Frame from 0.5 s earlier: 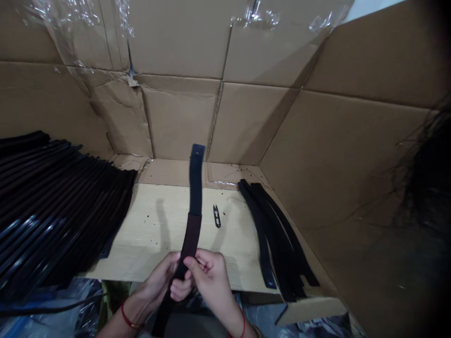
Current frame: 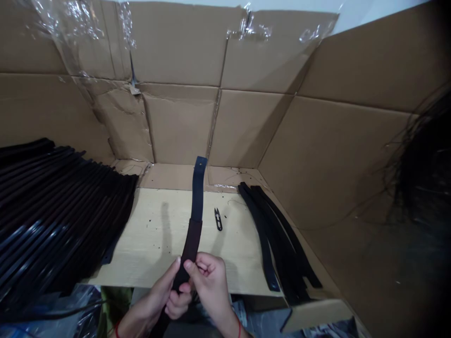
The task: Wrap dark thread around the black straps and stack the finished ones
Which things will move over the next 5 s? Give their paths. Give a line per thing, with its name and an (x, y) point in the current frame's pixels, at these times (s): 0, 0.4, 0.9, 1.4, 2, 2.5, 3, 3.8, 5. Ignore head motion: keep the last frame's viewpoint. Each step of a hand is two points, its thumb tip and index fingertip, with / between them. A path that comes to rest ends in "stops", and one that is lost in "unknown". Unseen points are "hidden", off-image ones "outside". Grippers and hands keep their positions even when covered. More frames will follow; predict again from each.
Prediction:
black strap wrapped with dark thread: (190, 247) (184, 250) (200, 240) (210, 225) (207, 223) (210, 223) (209, 230) (208, 236) (211, 222)
left hand: (179, 258)/(181, 290) (176, 262)/(181, 292) (186, 252)/(191, 276) (191, 245)/(193, 267) (198, 244)/(196, 261) (201, 249)/(198, 263) (200, 254)/(198, 271) (190, 245)/(193, 269) (199, 254)/(200, 268)
right hand: (184, 257)/(195, 276) (178, 259)/(187, 272) (196, 253)/(184, 248) (205, 240)/(200, 252) (203, 238)/(200, 249) (204, 236)/(200, 245) (196, 244)/(193, 247) (194, 249)/(193, 252) (197, 252)/(195, 244)

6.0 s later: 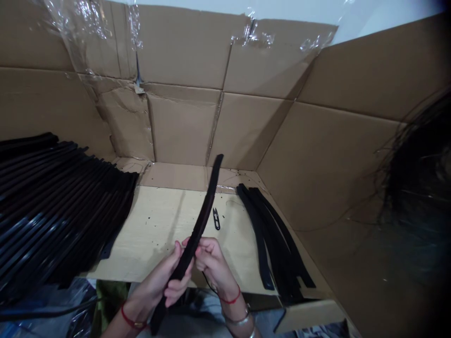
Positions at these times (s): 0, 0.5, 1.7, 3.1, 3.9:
black strap wrapped with dark thread: (195, 238) (189, 222) (197, 237) (202, 230) (208, 224)
left hand: (182, 240)/(190, 270) (184, 242)/(182, 268) (187, 255)/(183, 283) (193, 246)/(191, 258) (192, 244)/(192, 263)
right hand: (193, 247)/(183, 248) (182, 251)/(182, 251) (192, 253)/(204, 270) (192, 239)/(190, 245) (199, 241)/(196, 246)

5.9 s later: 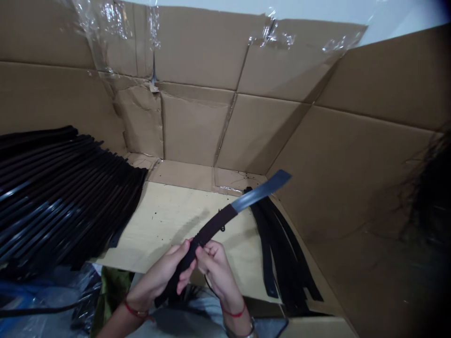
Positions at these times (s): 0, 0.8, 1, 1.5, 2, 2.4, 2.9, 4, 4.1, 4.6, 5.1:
black strap wrapped with dark thread: (209, 231) (200, 219) (204, 230) (208, 228) (205, 232) (207, 237) (208, 238) (210, 222) (210, 222) (220, 228) (210, 223)
left hand: (192, 235)/(196, 258) (186, 235)/(190, 261) (192, 238)/(192, 265) (192, 240)/(191, 257) (187, 248)/(183, 280) (187, 249)/(181, 278) (189, 251)/(184, 281) (197, 246)/(197, 268) (197, 243)/(195, 258) (191, 241)/(190, 265) (192, 243)/(193, 268)

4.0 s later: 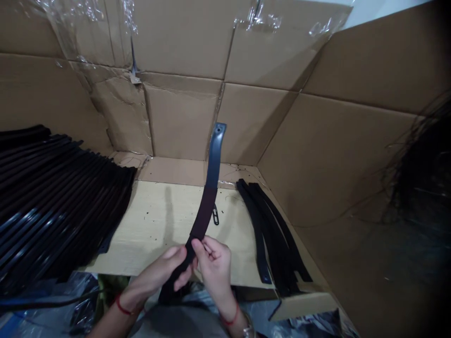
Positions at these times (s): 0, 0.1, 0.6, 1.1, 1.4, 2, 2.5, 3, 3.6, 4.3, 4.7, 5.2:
black strap wrapped with dark thread: (202, 222) (202, 221) (212, 227) (202, 223) (194, 221) (200, 223) (195, 234) (201, 237) (207, 230) (206, 228) (199, 226) (198, 234)
left hand: (189, 249)/(190, 270) (189, 244)/(188, 260) (182, 244)/(182, 268) (183, 246)/(187, 271) (181, 244)/(184, 270) (185, 240)/(186, 267) (182, 248)/(182, 284) (182, 249)/(177, 285) (188, 248)/(187, 270) (188, 247)/(191, 266) (185, 251)/(190, 269) (184, 239)/(190, 266)
right hand: (192, 243)/(192, 258) (194, 240)/(193, 255) (190, 247)/(193, 262) (184, 248)/(186, 259) (184, 249)/(179, 251) (187, 245)/(194, 255) (183, 252)/(192, 272) (185, 258)/(199, 282) (191, 245)/(190, 263) (189, 245)/(190, 257) (189, 252)/(181, 250) (189, 246)/(187, 258)

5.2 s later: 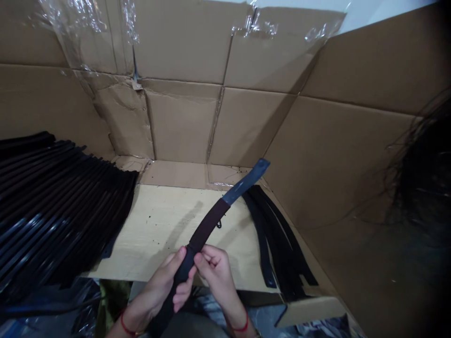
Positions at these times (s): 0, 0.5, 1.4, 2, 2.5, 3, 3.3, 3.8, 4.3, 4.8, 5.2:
black strap wrapped with dark thread: (202, 234) (201, 227) (196, 231) (196, 229) (199, 228) (191, 226) (193, 229) (196, 234) (204, 225) (207, 224) (196, 220)
left hand: (188, 239)/(194, 265) (185, 235)/(185, 267) (186, 249)/(186, 283) (186, 250)/(186, 280) (189, 248)/(188, 281) (184, 239)/(181, 269) (184, 242)/(182, 276) (186, 244)/(190, 280) (190, 240)/(196, 262) (193, 243)/(195, 268) (186, 243)/(194, 270)
right hand: (193, 246)/(191, 257) (186, 245)/(186, 251) (186, 257)/(194, 268) (190, 255)/(193, 261) (198, 246)/(198, 261) (196, 239)/(192, 246) (196, 242)/(194, 258) (190, 247)/(186, 251) (197, 239)/(199, 253) (191, 254)/(186, 244) (190, 241)/(194, 256)

